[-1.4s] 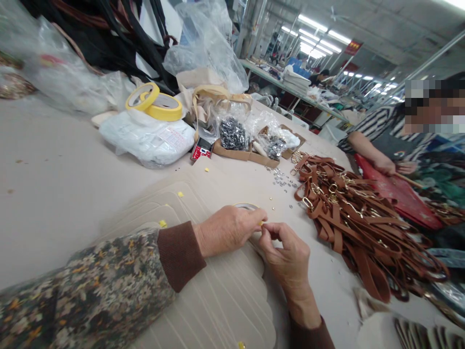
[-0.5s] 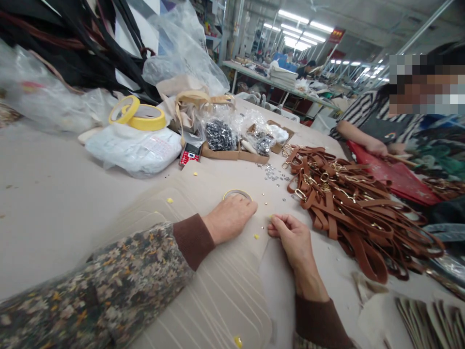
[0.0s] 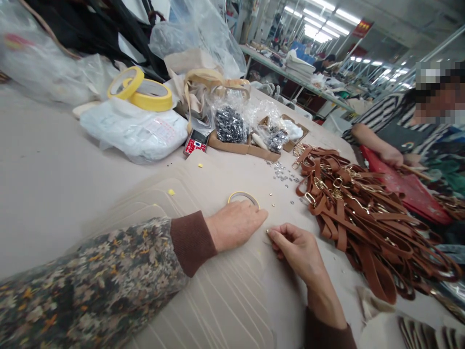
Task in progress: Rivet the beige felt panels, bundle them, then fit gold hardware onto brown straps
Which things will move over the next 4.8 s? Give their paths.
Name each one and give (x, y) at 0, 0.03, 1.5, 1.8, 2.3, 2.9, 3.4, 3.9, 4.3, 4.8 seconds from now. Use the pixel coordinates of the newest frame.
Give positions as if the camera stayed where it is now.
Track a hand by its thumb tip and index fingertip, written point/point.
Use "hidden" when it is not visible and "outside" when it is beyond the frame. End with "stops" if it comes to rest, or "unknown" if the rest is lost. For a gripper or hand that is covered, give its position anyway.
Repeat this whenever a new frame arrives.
thin yellow tape roll: (243, 201) (243, 202) (254, 204) (252, 205) (252, 204) (242, 198) (239, 199) (239, 199) (235, 199) (250, 199)
left hand: (254, 221)/(255, 227) (254, 221)/(256, 227) (267, 223)/(280, 214) (268, 226)/(277, 211) (266, 225)/(264, 223) (255, 214)/(256, 219) (254, 218)/(254, 223) (252, 218)/(253, 223) (251, 217)/(254, 220) (263, 218)/(276, 198)
right hand: (269, 230)/(271, 240) (269, 230)/(271, 240) (267, 236)/(266, 244) (275, 228)/(272, 220) (273, 228)/(270, 227) (278, 212)/(277, 218) (271, 212)/(272, 217) (273, 213)/(272, 219) (271, 221)/(270, 228) (276, 215)/(274, 210)

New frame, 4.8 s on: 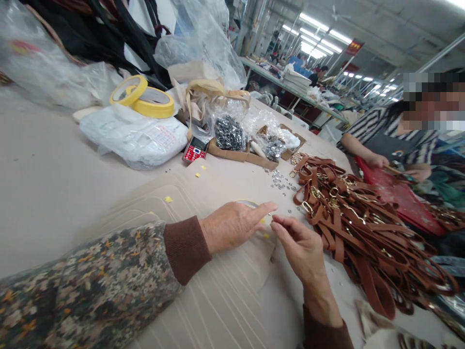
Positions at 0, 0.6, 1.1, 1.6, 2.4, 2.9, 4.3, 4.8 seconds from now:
thin yellow tape roll: (248, 207) (243, 202) (240, 197) (239, 200) (241, 200) (246, 202) hidden hidden
left hand: (262, 227)/(274, 207) (262, 220)/(260, 223) (251, 210)/(254, 214) (251, 216)/(253, 219) (255, 215)/(254, 223) (260, 219)/(269, 202) (262, 214)/(261, 215) (261, 213)/(260, 215)
right hand: (274, 225)/(272, 219) (267, 223)/(265, 226) (272, 211)/(273, 218) (270, 211)/(273, 210) (272, 211)/(267, 213) (274, 218)/(271, 210) (263, 238)/(264, 247) (265, 243)/(266, 248)

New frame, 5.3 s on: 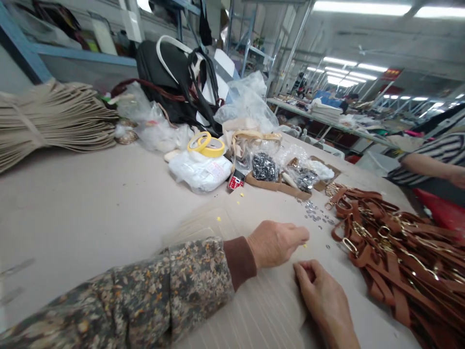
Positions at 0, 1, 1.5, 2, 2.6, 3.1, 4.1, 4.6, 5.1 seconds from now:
stack of beige felt panels: (243, 301) (221, 311) (207, 278) (205, 325) outside outside outside outside outside
right hand: (299, 266)/(298, 273) (280, 219)/(281, 216) (263, 210)/(272, 209) (255, 225)/(264, 234) (205, 306)/(227, 272) outside unknown

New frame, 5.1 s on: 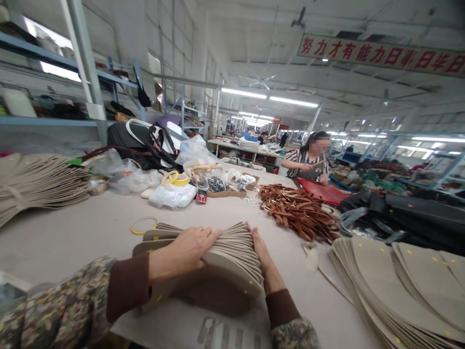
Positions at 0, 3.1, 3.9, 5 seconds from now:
stack of beige felt panels: (203, 264) hidden (455, 294) (440, 289)
right hand: (261, 225)/(249, 223) outside outside/(429, 277) (452, 284)/(445, 285)

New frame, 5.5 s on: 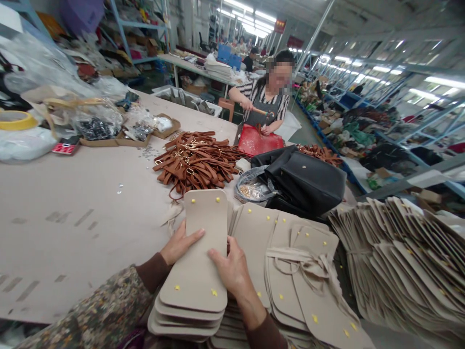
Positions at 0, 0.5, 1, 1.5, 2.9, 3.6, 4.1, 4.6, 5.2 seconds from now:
stack of beige felt panels: (198, 254) (216, 270) (224, 262) (224, 262) (220, 258) (216, 261) stops
beige cloth tie strip: (173, 214) (173, 214) (173, 214) (173, 214) (173, 214) (173, 214) (168, 231) (176, 213) (175, 213)
left hand: (206, 228)/(199, 217) (202, 225)/(199, 213) (201, 237)/(197, 213) (205, 238)/(197, 212) (206, 241)/(201, 209) (190, 223)/(193, 212) (167, 243)/(167, 231) (184, 224)/(177, 229) (179, 206)/(178, 205)
right hand: (213, 252)/(219, 238) (242, 257)/(251, 233) (258, 262)/(259, 249) (255, 261)/(262, 246) (243, 247)/(251, 234) (299, 261)/(295, 253) unknown

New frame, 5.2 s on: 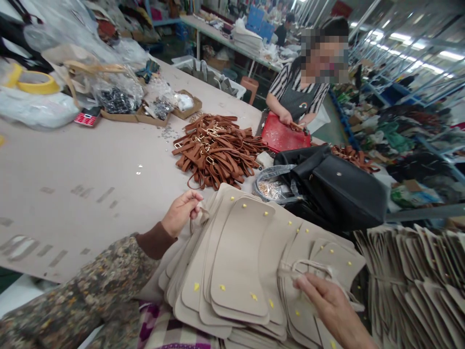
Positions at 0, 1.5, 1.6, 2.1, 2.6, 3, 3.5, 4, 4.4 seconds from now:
beige cloth tie strip: (200, 213) (241, 220) (257, 231) (211, 246) (223, 228) (237, 228) (242, 237) (247, 245) (227, 242)
left hand: (202, 203)/(201, 201) (248, 197)/(243, 200) (268, 218)/(260, 215) (266, 227)/(276, 233) (265, 225)/(270, 225) (258, 215)/(259, 227) unknown
right hand: (300, 277)/(300, 296) (293, 263)/(295, 278) (293, 253)/(292, 270) (225, 290)/(220, 286) (259, 241)/(257, 247) (261, 253)/(253, 254) unknown

